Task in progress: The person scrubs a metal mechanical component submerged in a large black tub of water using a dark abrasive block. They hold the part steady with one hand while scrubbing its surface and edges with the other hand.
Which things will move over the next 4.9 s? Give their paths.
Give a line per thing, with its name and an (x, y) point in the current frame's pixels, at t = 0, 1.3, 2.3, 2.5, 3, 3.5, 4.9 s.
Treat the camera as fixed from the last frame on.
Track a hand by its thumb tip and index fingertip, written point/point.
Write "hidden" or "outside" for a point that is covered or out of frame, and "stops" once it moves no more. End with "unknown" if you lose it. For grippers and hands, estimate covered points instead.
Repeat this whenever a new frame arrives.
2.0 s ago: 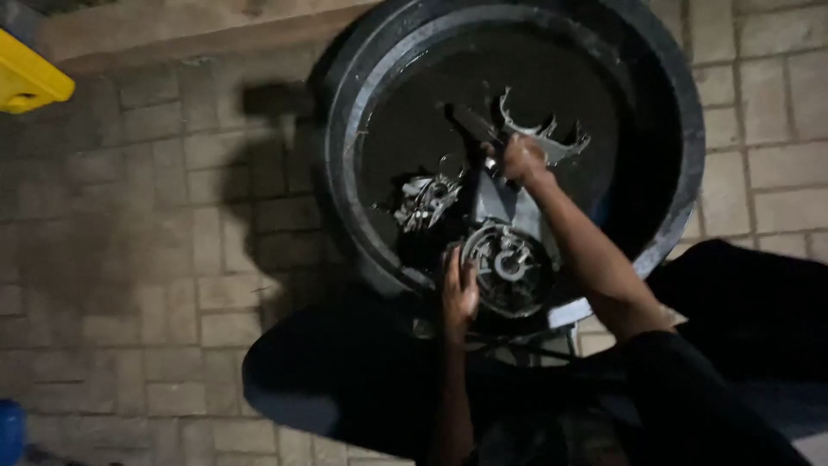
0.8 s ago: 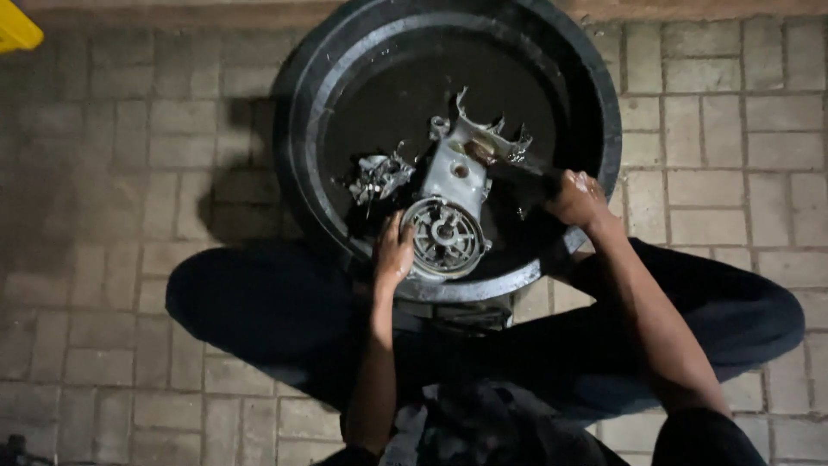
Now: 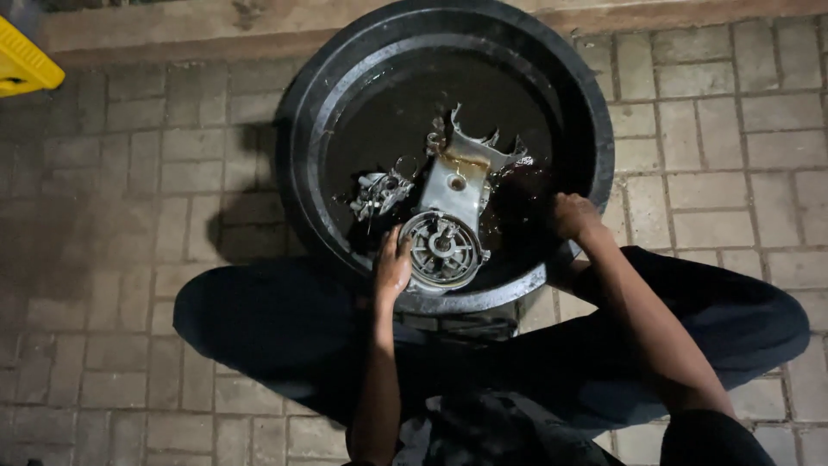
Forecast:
dark long-handled scrub brush: (533, 198) (532, 204) (536, 200) (524, 180) (514, 200) (496, 215) (507, 198)
right hand: (556, 219)/(563, 215) (555, 215)/(559, 219) (560, 209)/(565, 214) (547, 210)/(561, 207) (542, 205)/(540, 205) (500, 229)/(508, 227) (512, 232)/(523, 213)

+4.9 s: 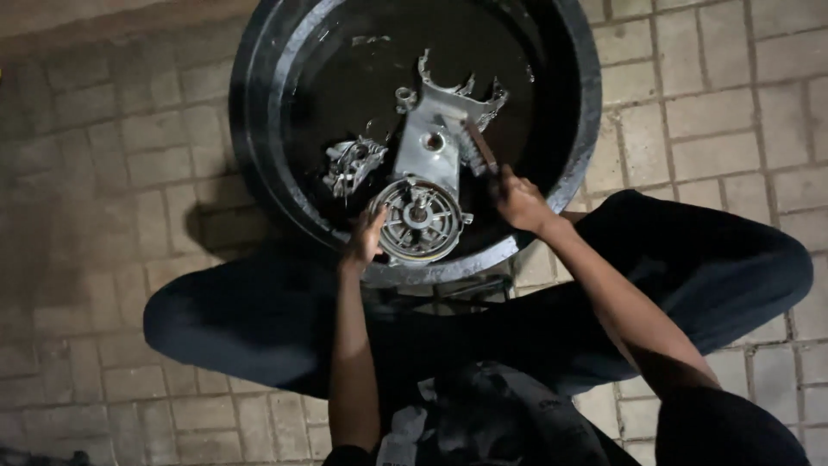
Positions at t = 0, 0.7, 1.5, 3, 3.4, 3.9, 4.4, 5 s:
dark long-handled scrub brush: (483, 153) (444, 158) (459, 176) (443, 163) (468, 194) (480, 203) (492, 216) (494, 168)
right hand: (491, 189)/(502, 167) (454, 200)/(439, 153) (462, 201)/(442, 154) (470, 200)/(440, 166) (495, 244)/(470, 204) (496, 246)/(480, 208) (516, 264)/(494, 223) (488, 195)/(491, 157)

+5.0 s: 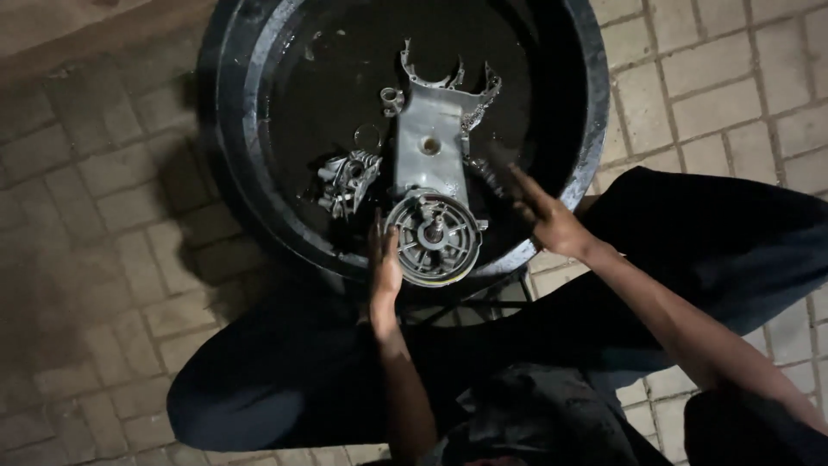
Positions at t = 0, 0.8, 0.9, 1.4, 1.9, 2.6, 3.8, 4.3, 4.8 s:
dark long-handled scrub brush: (508, 177) (442, 166) (451, 174) (456, 184) (446, 178) (497, 189) (491, 197) (490, 206) (498, 207)
right hand: (507, 207)/(503, 166) (455, 193)/(436, 159) (466, 215)/(438, 166) (472, 219)/(449, 178) (472, 209)/(437, 167) (527, 220)/(494, 187) (535, 248)/(498, 200) (527, 264)/(499, 217) (530, 249)/(497, 196)

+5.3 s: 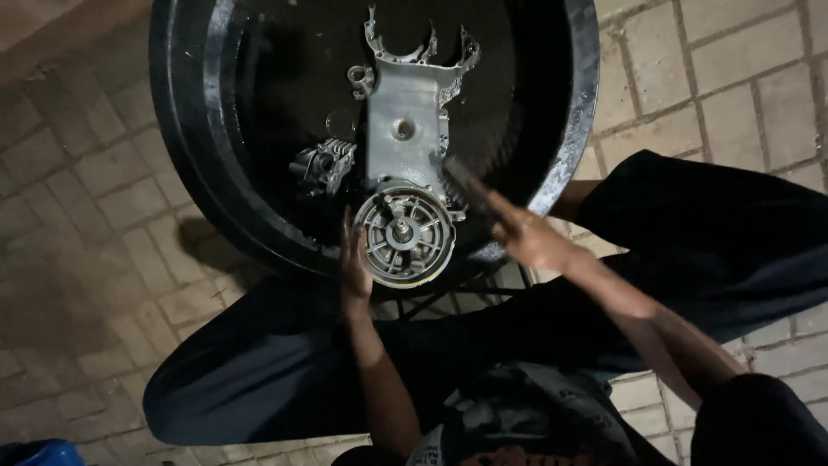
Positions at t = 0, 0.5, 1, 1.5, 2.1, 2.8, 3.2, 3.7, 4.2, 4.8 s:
dark long-handled scrub brush: (475, 190) (460, 193) (453, 181) (441, 161) (442, 155) (479, 121) (447, 171) (429, 153) (427, 159) (418, 159)
right hand: (491, 238)/(483, 189) (471, 237)/(457, 187) (462, 217)/(448, 167) (451, 196)/(440, 151) (459, 197)/(440, 145) (487, 155)/(512, 126) (481, 210)/(460, 161) (462, 200)/(442, 152) (458, 195)/(417, 155) (448, 193)/(422, 155)

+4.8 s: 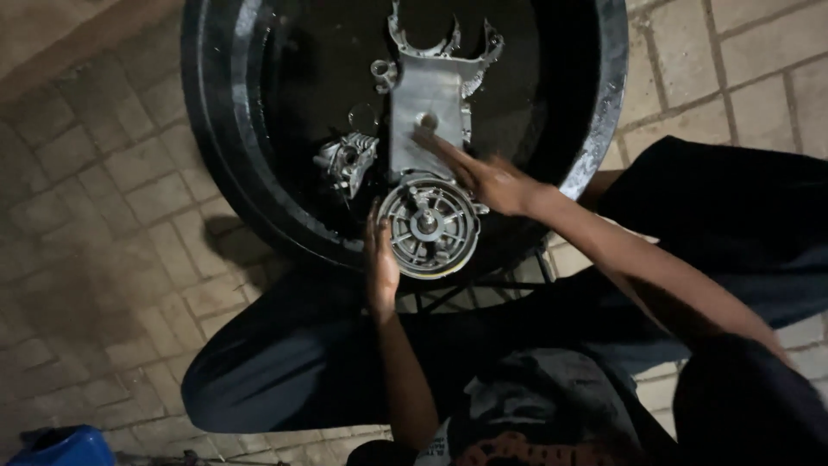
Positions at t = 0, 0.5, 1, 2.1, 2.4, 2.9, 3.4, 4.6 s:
dark long-handled scrub brush: (446, 153) (454, 162) (460, 164) (506, 132) (527, 131) (457, 148) (466, 154) (485, 173)
right hand: (475, 186)/(450, 148) (475, 190)/(459, 153) (478, 204)/(449, 161) (530, 152)/(529, 99) (542, 174)/(539, 112) (480, 208)/(466, 150) (490, 207)/(463, 146) (518, 231)/(490, 165)

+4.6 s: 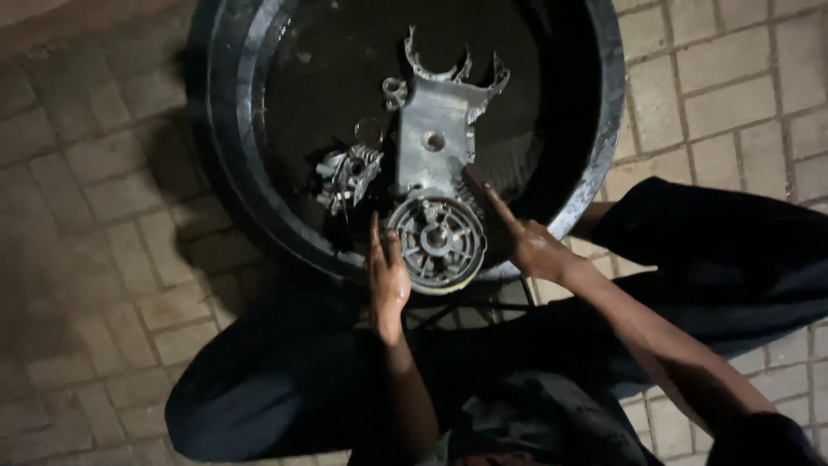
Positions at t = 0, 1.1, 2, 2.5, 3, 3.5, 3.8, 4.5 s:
dark long-handled scrub brush: (486, 197) (472, 184) (440, 144) (449, 165) (464, 181) (472, 195) (418, 157) (462, 189)
right hand: (515, 254)/(492, 189) (504, 228)/(477, 181) (458, 186)/(434, 131) (468, 199)/(444, 149) (495, 219)/(457, 171) (488, 220)/(473, 199) (452, 185)/(412, 149) (482, 234)/(452, 185)

